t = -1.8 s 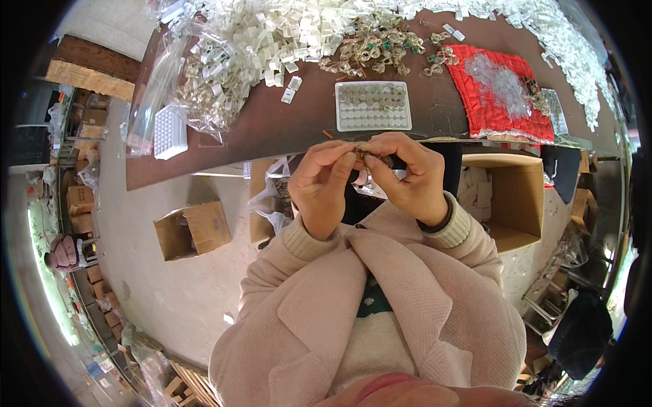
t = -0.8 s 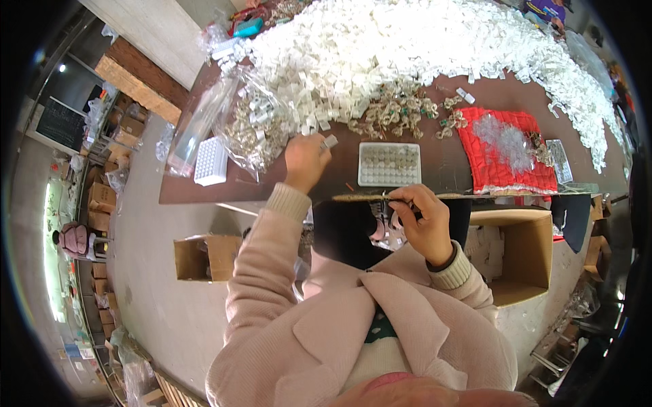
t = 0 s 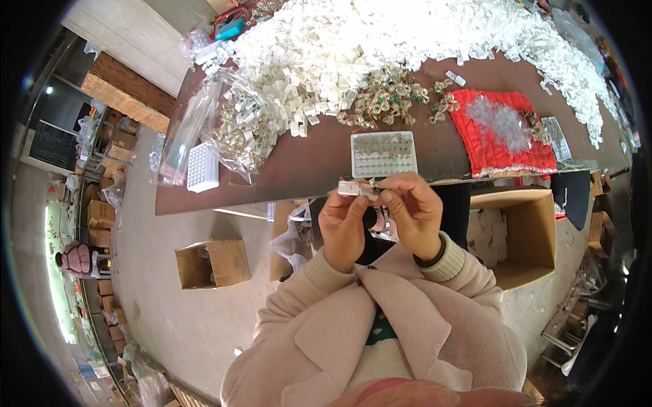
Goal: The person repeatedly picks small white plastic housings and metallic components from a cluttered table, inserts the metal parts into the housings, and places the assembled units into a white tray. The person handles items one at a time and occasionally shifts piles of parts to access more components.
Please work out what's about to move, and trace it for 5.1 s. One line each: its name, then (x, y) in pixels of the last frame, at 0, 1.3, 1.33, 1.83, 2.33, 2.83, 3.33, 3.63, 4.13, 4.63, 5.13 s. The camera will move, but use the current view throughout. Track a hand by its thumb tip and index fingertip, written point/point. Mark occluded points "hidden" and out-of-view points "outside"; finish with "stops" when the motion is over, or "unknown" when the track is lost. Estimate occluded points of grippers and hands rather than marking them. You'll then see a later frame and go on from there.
coiled LED wire with circuit board: (375, 189) (360, 200) (360, 199) (361, 194) (367, 221) (367, 204) (369, 216) (367, 220) (364, 215) (360, 212) (359, 209)
white hinged plastic housing: (357, 189) (351, 183) (352, 183) (355, 178) (345, 186) (344, 188) (345, 192) (344, 188) (349, 184) (348, 179) (347, 177)
left hand: (362, 197)/(361, 183) (354, 206)/(348, 195) (354, 205)/(348, 193) (357, 200)/(357, 180) (350, 206)/(340, 195) (349, 205)/(337, 197) (345, 207)/(338, 200) (340, 202)/(340, 198) (345, 198)/(344, 190) (345, 194)/(344, 187) (344, 192)/(345, 184)
right hand: (383, 195)/(381, 184) (373, 212)/(366, 194) (372, 210)/(365, 193) (376, 201)/(366, 189) (366, 211)/(360, 194) (369, 208)/(369, 186) (367, 207)/(369, 181) (360, 213)/(361, 197) (401, 161)/(402, 156) (398, 163)/(401, 157) (398, 155)/(391, 145)

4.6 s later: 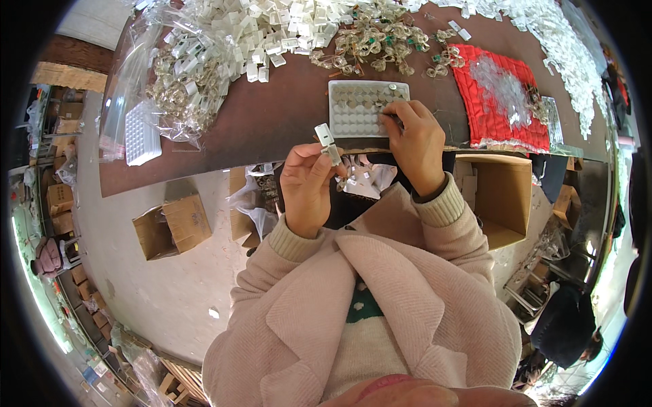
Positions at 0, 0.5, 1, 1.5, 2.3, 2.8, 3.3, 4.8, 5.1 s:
coiled LED wire with circuit board: (341, 181) (340, 178) (351, 174) (355, 179) (345, 175) (335, 170) (337, 172) (340, 190) (340, 204)
white hinged plastic housing: (328, 144) (329, 142) (335, 136) (341, 138) (333, 135) (323, 132) (325, 132) (332, 148) (340, 160)
left hand: (321, 159)/(320, 148) (321, 157)/(321, 146) (325, 154)/(325, 142) (331, 149)/(332, 140) (320, 148)/(324, 139) (310, 146)/(315, 136) (319, 151)/(316, 139) (318, 160)/(324, 152) (319, 169)/(333, 160)
right hand: (387, 119)/(391, 113) (387, 110)/(380, 97) (360, 146)/(356, 134) (359, 145)/(352, 133) (359, 108)/(354, 95) (355, 111)/(345, 99) (348, 151)/(341, 138) (349, 156)/(345, 128) (347, 154)/(347, 142)

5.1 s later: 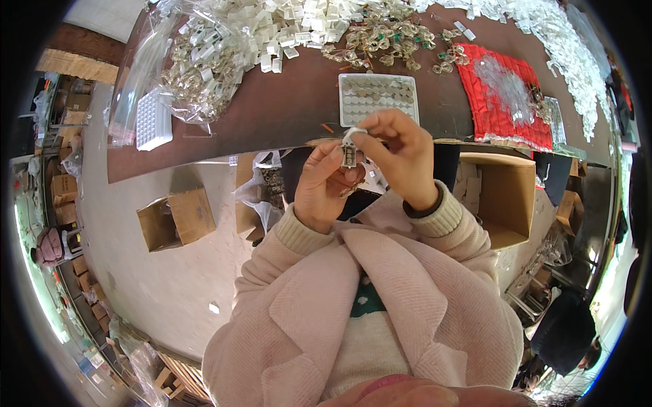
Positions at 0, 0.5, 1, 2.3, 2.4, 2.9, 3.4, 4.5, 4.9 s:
coiled LED wire with circuit board: (347, 188) (353, 191) (365, 182) (368, 198) (366, 197) (346, 177) (254, 130) hidden hidden
white hinged plastic housing: (349, 146) (343, 157) (354, 153) (369, 168) (367, 168) (344, 152) (242, 102) hidden hidden
coiled LED wire with circuit board: hidden hidden hidden hidden hidden hidden hidden (409, 41) (451, 57)
left hand: (329, 154)/(342, 146) (326, 152)/(346, 135) (339, 151)/(347, 150) (353, 169)/(357, 154) (353, 168)/(355, 155) (333, 153)/(334, 141) (236, 109)/(226, 98) (320, 142)/(320, 136) (337, 145)/(338, 137)
right hand: (356, 140)/(357, 128) (354, 166)/(352, 157) (462, 123)/(464, 107) (383, 167)/(383, 159) (381, 168)/(381, 160) (384, 69)/(375, 69) (384, 62)/(382, 58) (403, 26)/(398, 15) (456, 53)/(452, 48)

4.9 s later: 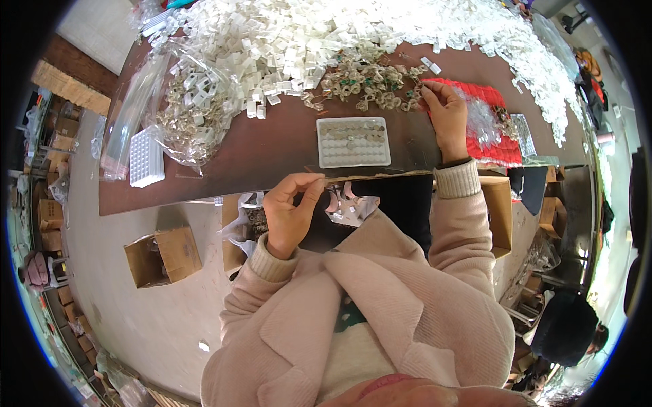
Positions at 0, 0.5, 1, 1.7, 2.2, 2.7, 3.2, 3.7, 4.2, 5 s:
coiled LED wire with circuit board: (418, 94) (382, 162) (366, 187) (348, 188) (364, 170) (365, 174) (358, 179) (378, 208) (363, 203) (349, 208)
white hinged plastic housing: hidden hidden hidden hidden (267, 98) (292, 97) (329, 175) (330, 195) (324, 184) (316, 178)
left hand: (317, 185)/(318, 177) (368, 177)/(371, 157) (345, 198)/(352, 183) (333, 190)/(339, 181) (270, 106)/(271, 101) (290, 117)/(286, 114) (338, 191)/(338, 172) (338, 207)/(329, 192) (330, 203)/(316, 196) (314, 193)/(308, 186)
right hand: (422, 89)/(418, 84) (386, 171)/(395, 160) (368, 195)/(361, 182) (355, 198)/(358, 183) (375, 176)/(375, 167) (373, 179)/(373, 172) (366, 189)/(365, 180) (358, 202)/(359, 193) (348, 205)/(348, 188) (332, 204)/(342, 187)

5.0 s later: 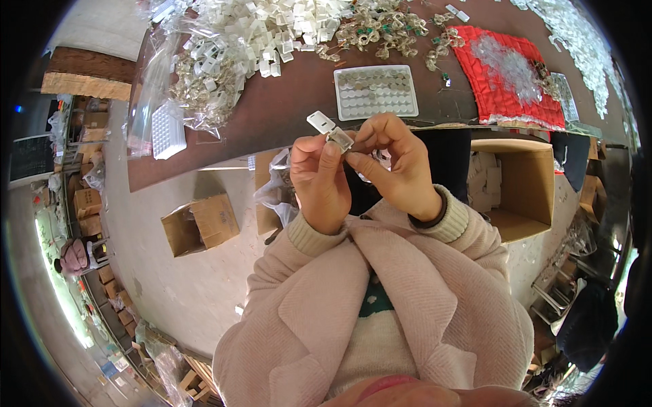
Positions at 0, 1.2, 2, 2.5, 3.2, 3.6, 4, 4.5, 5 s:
coiled LED wire with circuit board: (368, 163) (348, 157) (354, 153) (354, 159) (351, 154) (351, 170) (353, 188) (364, 188) (374, 181)
white hinged plastic housing: (330, 130) (328, 119) (335, 113) (338, 113) (333, 113) (337, 120) (355, 136) (343, 146) (359, 146)
left hand: (328, 147)/(322, 139) (322, 134)/(322, 125) (330, 133)/(327, 123) (332, 131)/(332, 122) (325, 129)/(325, 121) (326, 135)/(329, 129) (335, 147)/(346, 138) (321, 147)/(338, 128) (338, 140)/(351, 140)
right hand: (349, 159)/(359, 139) (384, 98)/(373, 86) (360, 130)/(352, 117) (356, 134)/(339, 119) (352, 115)/(347, 107) (351, 149)/(344, 131) (358, 123)/(354, 118) (353, 159)/(348, 148) (419, 128)/(417, 110)

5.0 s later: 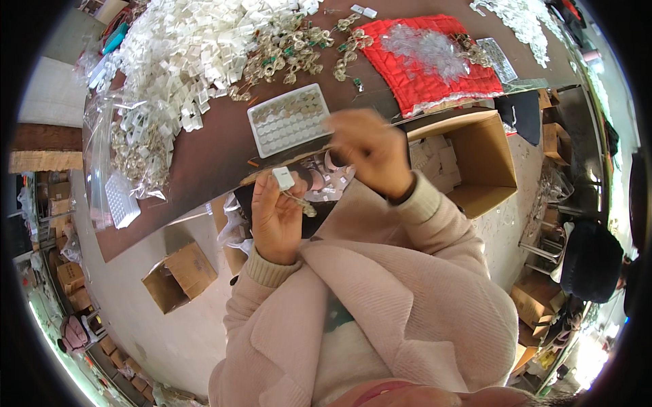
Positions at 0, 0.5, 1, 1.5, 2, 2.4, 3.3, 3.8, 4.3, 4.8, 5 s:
coiled LED wire with circuit board: (306, 208) (303, 203) (304, 209) (300, 214) (298, 213) (240, 183) hidden hidden hidden hidden hidden
white hinged plastic housing: (283, 179) (287, 173) (289, 178) (293, 182) (294, 185) (227, 161) hidden hidden hidden hidden hidden
coiled LED wire with circuit board: hidden hidden hidden hidden hidden hidden (308, 163) (289, 185) (286, 176) (305, 152) (305, 150)
left hand: (262, 178)/(274, 175) (272, 173)/(281, 168) (271, 173)/(285, 173) (281, 186)/(281, 170) (285, 192)/(279, 179) (225, 171)/(212, 161) (283, 182)/(274, 159) (284, 196)/(278, 166) (279, 188)/(278, 159) (207, 113)/(205, 109) (202, 116)/(199, 116)
right hand: (337, 144)/(329, 128) (406, 106)/(408, 94) (424, 84)/(422, 80) (313, 178)/(303, 170) (312, 174)/(307, 170) (356, 89)/(359, 70) (308, 185)/(305, 174) (309, 187)/(286, 178) (304, 178)/(292, 169) (319, 153)/(311, 147) (323, 152)/(313, 145)

